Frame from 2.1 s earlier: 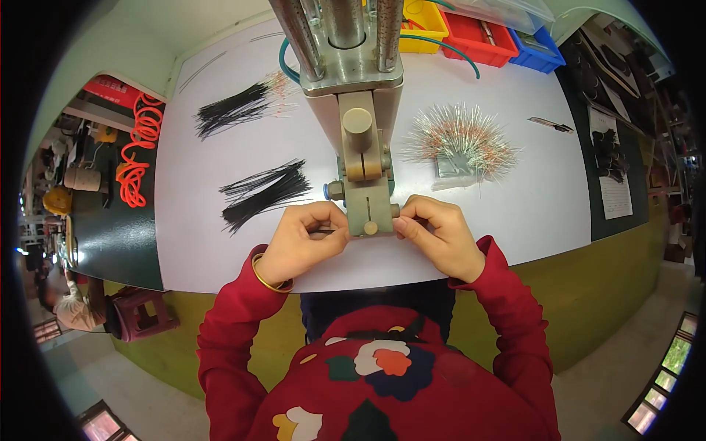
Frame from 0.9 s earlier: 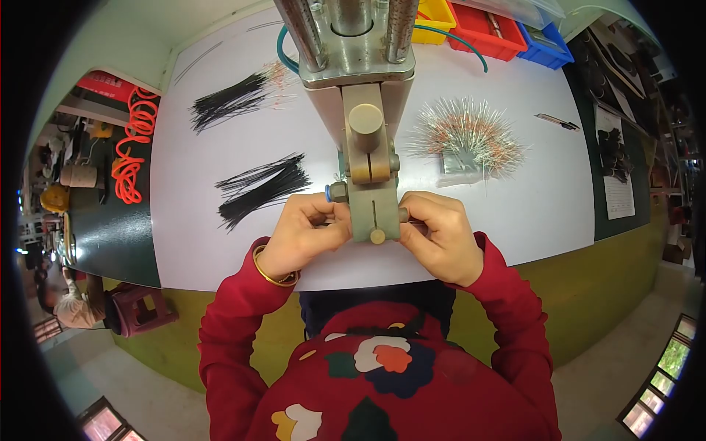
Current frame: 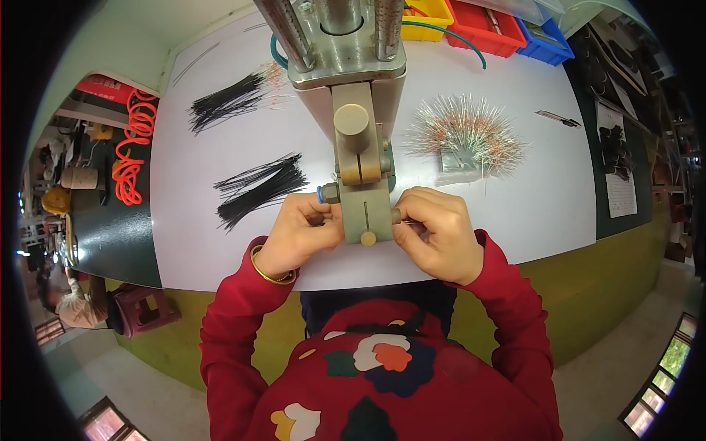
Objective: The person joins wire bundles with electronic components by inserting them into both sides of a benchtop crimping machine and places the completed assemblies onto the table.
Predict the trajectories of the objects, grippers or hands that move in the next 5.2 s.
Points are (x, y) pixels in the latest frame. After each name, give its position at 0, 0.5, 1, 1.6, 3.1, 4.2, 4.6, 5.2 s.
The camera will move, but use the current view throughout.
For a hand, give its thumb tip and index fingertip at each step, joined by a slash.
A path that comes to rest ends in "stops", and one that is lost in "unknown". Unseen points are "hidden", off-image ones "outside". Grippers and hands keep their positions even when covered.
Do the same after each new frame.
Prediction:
thin-lead electronic component: hidden hidden hidden (417, 219) (401, 220) hidden hidden hidden
left hand: (342, 226)/(347, 233) (344, 225)/(351, 230) (352, 225)/(355, 230) (351, 228)/(361, 230) (336, 226)/(334, 237) (337, 220)/(344, 225) (337, 220)/(348, 222) (341, 224)/(355, 218)
right hand: (389, 225)/(397, 224) (386, 225)/(396, 224) (387, 224)/(395, 223) (388, 223)/(390, 222) (468, 167)/(478, 166) (407, 232)/(407, 224) (402, 226)/(404, 222) (387, 227)/(392, 222)

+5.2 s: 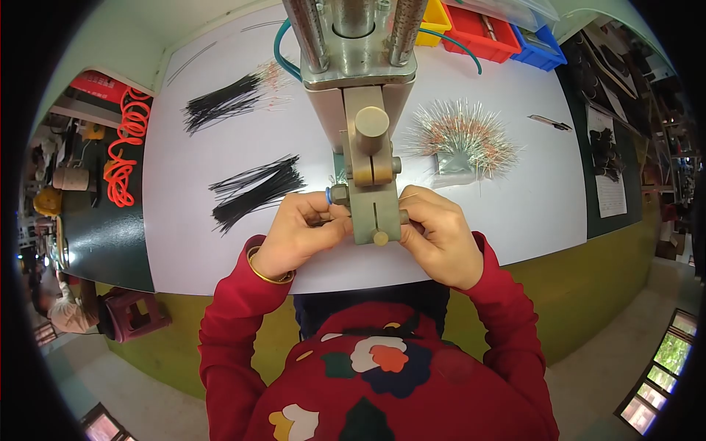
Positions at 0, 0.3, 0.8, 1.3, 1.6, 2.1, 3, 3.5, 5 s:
thin-lead electronic component: hidden hidden hidden hidden hidden hidden hidden (415, 212) (455, 171)
left hand: (342, 225)/(355, 219) (342, 227)/(355, 222) (353, 227)/(364, 223) (357, 231)/(364, 226) (357, 228)/(366, 219) (352, 231)/(369, 219) (343, 225)/(361, 214) (346, 217)/(359, 215) (342, 217)/(358, 212)
right hand: (388, 228)/(393, 224) (388, 227)/(392, 223) (388, 225)/(391, 225) (387, 225)/(392, 225) (388, 227)/(393, 225) (393, 223)/(394, 218) (442, 178)/(440, 170) (430, 211)/(429, 203) (469, 183)/(468, 175)

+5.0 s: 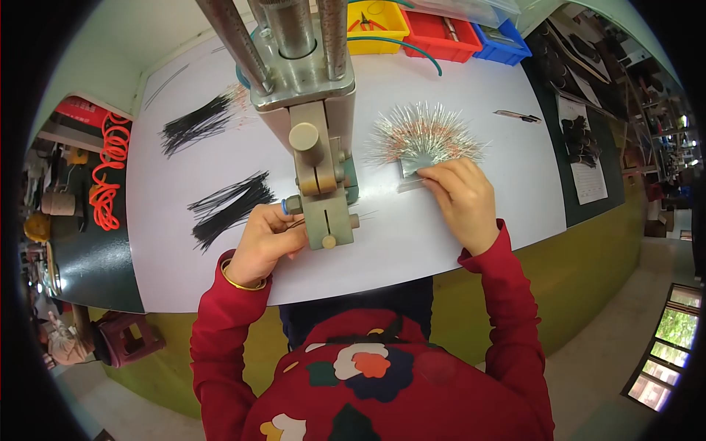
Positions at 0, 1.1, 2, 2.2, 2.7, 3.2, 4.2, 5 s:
thin-lead electronic component: (417, 173) (373, 218) hidden hidden hidden hidden hidden hidden
left hand: (308, 227)/(323, 220) (312, 225)/(328, 217) (316, 234)/(331, 224) (316, 233)/(331, 223) (322, 233)/(336, 222) stops
right hand: (433, 183)/(430, 176) (366, 231)/(372, 226) (350, 235)/(357, 228) (351, 235)/(358, 229) (348, 232)/(354, 232) stops

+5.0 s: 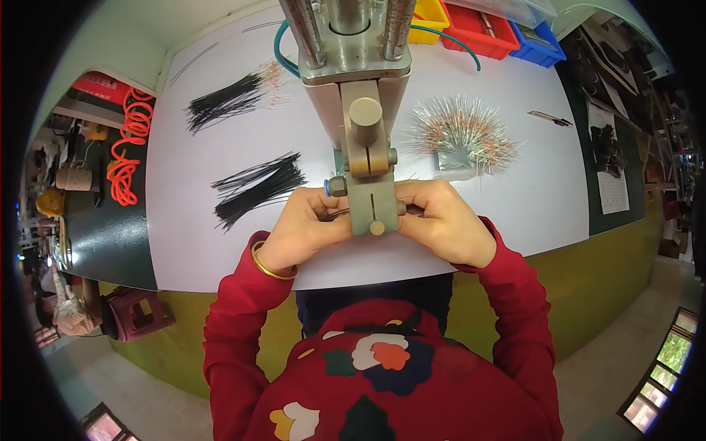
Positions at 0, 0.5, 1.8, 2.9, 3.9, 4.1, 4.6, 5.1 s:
small bunch of black wires: (334, 214) (325, 253) hidden hidden hidden hidden hidden hidden
thick bundle of black wires: (255, 172) (255, 172) (255, 172) (251, 158) (416, 283) (426, 283) (413, 286) (380, 271)
left hand: (356, 223)/(370, 214) (345, 264)/(348, 273) (277, 255)/(280, 235) (220, 178)/(224, 168) (424, 312)/(425, 322) (438, 311)/(436, 325) (427, 308)/(416, 313) (383, 272)/(374, 274)
right hand: (382, 220)/(389, 221) (366, 279)/(364, 265) (369, 270)/(372, 250) (370, 273)/(365, 257) (499, 347)/(445, 245) (521, 352)/(466, 246) (423, 300)/(438, 274) (431, 250)/(433, 236)

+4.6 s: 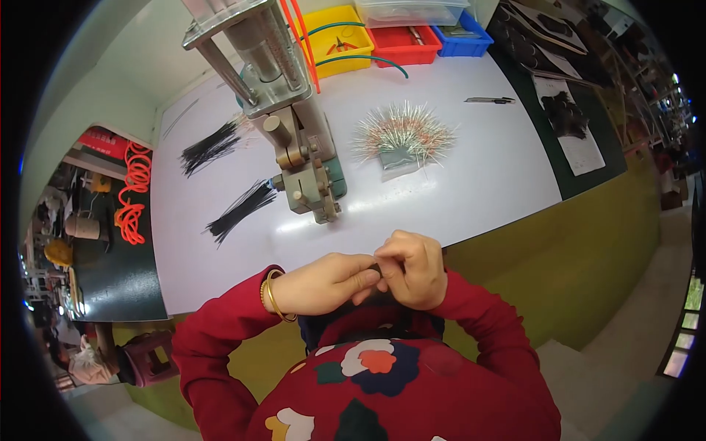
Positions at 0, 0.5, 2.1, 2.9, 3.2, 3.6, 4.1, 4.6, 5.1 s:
thick bundle of black wires: (375, 269) (346, 257) (297, 229) (299, 229) (299, 230) stops
thin-lead electronic component: hidden hidden (359, 214) (346, 211) (353, 211) (342, 213) (345, 213) hidden hidden
left hand: (376, 276)/(373, 285) (339, 255)/(331, 257) (296, 224)/(298, 226) unknown
right hand: (371, 269)/(377, 242) (374, 228)/(374, 217) (374, 216)/(377, 214) (365, 210)/(361, 205) (374, 209)/(372, 205) (358, 211)/(356, 206) (351, 212)/(353, 212) (341, 212)/(345, 211) (335, 211)/(339, 210)

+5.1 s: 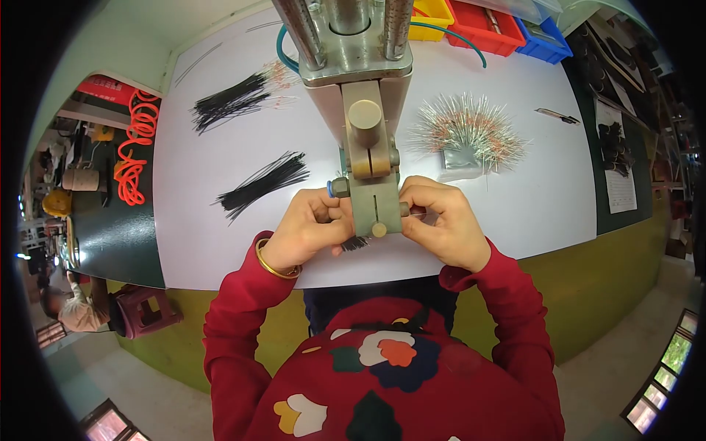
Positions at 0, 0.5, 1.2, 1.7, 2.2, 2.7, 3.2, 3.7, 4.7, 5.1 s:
thin-lead electronic component: hidden hidden (425, 210) (421, 214) (419, 213) (417, 213) (412, 211) (408, 210) hidden hidden
thin-lead electronic component: hidden hidden hidden hidden hidden hidden hidden hidden (461, 151) (406, 215)
left hand: (350, 229)/(360, 226) (348, 226)/(359, 222) (343, 219)/(354, 217) (347, 225)/(355, 224) (353, 225)/(364, 224) (351, 226)/(367, 218) (353, 225)/(366, 220) (341, 225)/(355, 223) (342, 219)/(344, 224) (341, 218)/(346, 218)
right hand: (393, 220)/(397, 219) (392, 219)/(397, 220) (398, 216)/(403, 217) (395, 220)/(400, 220) (393, 217)/(398, 218) (392, 218)/(397, 219) (413, 204)/(414, 204) (469, 174)/(470, 162) (477, 160)/(472, 145) (415, 221)/(407, 214)

